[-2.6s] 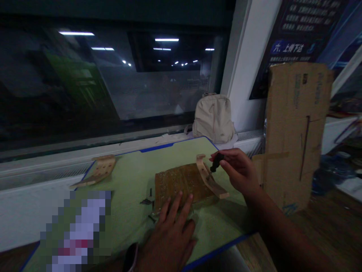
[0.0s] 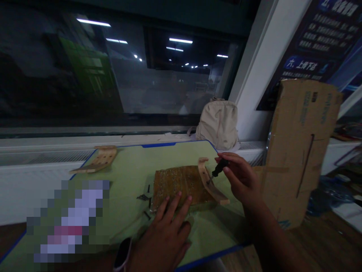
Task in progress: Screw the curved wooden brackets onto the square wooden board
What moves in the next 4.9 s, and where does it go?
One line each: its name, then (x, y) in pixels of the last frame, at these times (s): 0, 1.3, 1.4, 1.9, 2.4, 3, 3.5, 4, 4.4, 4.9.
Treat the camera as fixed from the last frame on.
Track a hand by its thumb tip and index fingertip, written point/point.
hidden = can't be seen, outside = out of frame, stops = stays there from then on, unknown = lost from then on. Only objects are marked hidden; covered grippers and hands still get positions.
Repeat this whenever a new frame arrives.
left hand: (192, 243)/(188, 229) (192, 244)/(187, 230) (192, 245)/(187, 230) (192, 244)/(187, 231) (191, 243)/(187, 230) (190, 241)/(188, 230) (191, 244)/(187, 230) (190, 242)/(187, 230) (187, 239)/(188, 229) (185, 238)/(188, 229)
right hand: (225, 168)/(223, 159) (222, 169)/(232, 162) (221, 175)/(230, 165) (223, 170)/(230, 164) (221, 169)/(223, 162) (223, 171)/(220, 161) (225, 169)/(226, 162) (223, 170)/(227, 163) (220, 170)/(227, 164) (222, 170)/(226, 159)

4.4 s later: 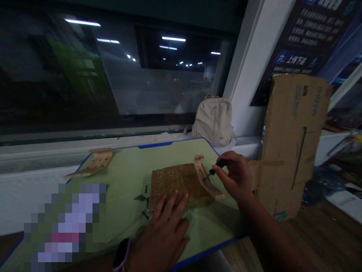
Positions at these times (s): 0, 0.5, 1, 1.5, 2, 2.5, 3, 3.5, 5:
left hand: (186, 235)/(187, 225) (184, 234)/(186, 225) (184, 233)/(186, 225) (189, 238)/(186, 226) (191, 241)/(186, 225) stops
right hand: (215, 166)/(221, 159) (216, 165)/(220, 155) (213, 168)/(219, 152) (216, 167)/(217, 151) (220, 163)/(217, 154) (217, 163)/(216, 154) (217, 163)/(217, 155) (215, 164)/(219, 158) (215, 162)/(221, 154)

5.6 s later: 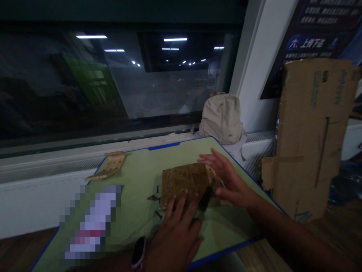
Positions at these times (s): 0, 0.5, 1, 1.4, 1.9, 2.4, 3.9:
black-handled screwdriver: (207, 196) (229, 218) (229, 218) (229, 218) (235, 218) (262, 153) (212, 163)
left hand: (202, 239)/(201, 219) (206, 231)/(202, 205) (219, 269)/(227, 239) (220, 271)/(227, 234) (197, 224)/(205, 209) (188, 211)/(199, 196) (205, 230)/(204, 193)
right hand: (218, 189)/(213, 149) (204, 173)/(196, 191) (242, 154)/(232, 156) (239, 203)/(234, 190) (240, 219)/(238, 215) (274, 151)/(273, 142) (228, 161)/(226, 153)

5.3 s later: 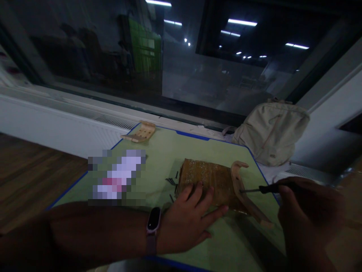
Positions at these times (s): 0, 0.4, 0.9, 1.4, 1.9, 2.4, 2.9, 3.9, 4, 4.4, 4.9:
right hand: (276, 185)/(289, 184) (275, 183)/(292, 181) (280, 188)/(277, 169) (281, 184)/(279, 171) (280, 190)/(284, 181) (275, 190)/(285, 183) (276, 188)/(284, 178) (269, 186)/(281, 176) (268, 185)/(288, 179) (275, 180)/(286, 175) (277, 181)/(287, 176)

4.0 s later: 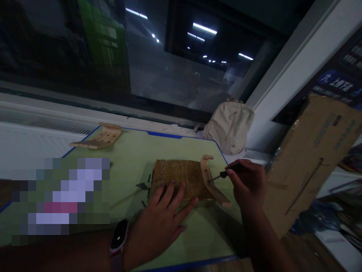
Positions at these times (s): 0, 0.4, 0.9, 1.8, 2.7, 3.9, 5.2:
left hand: (188, 230)/(198, 199) (179, 222)/(197, 198) (183, 224)/(198, 198) (176, 223)/(197, 198) (182, 223)/(198, 198) (182, 224)/(197, 198) (189, 228)/(197, 200)
right hand: (227, 171)/(239, 164) (231, 167)/(238, 161) (233, 167)/(239, 162) (238, 170)/(242, 167) (233, 164)/(242, 162) (234, 171)/(239, 166) (234, 171)/(242, 168)

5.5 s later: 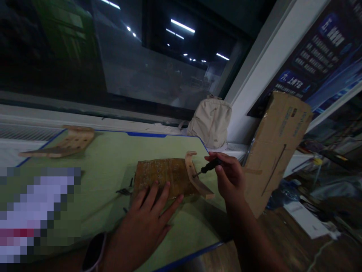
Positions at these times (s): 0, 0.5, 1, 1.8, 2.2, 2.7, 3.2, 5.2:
left hand: (176, 224)/(183, 196) (176, 225)/(183, 195) (176, 224)/(183, 195) (176, 226)/(183, 194) (174, 225)/(183, 194) (173, 225)/(183, 194) (175, 224)/(184, 193) (113, 166)/(113, 149)
right hand: (216, 166)/(216, 158) (213, 167)/(213, 152) (215, 167)/(214, 153) (209, 161)/(216, 152) (210, 164)/(212, 151) (214, 167)/(211, 149) (210, 167)/(210, 153) (225, 135)/(222, 134)

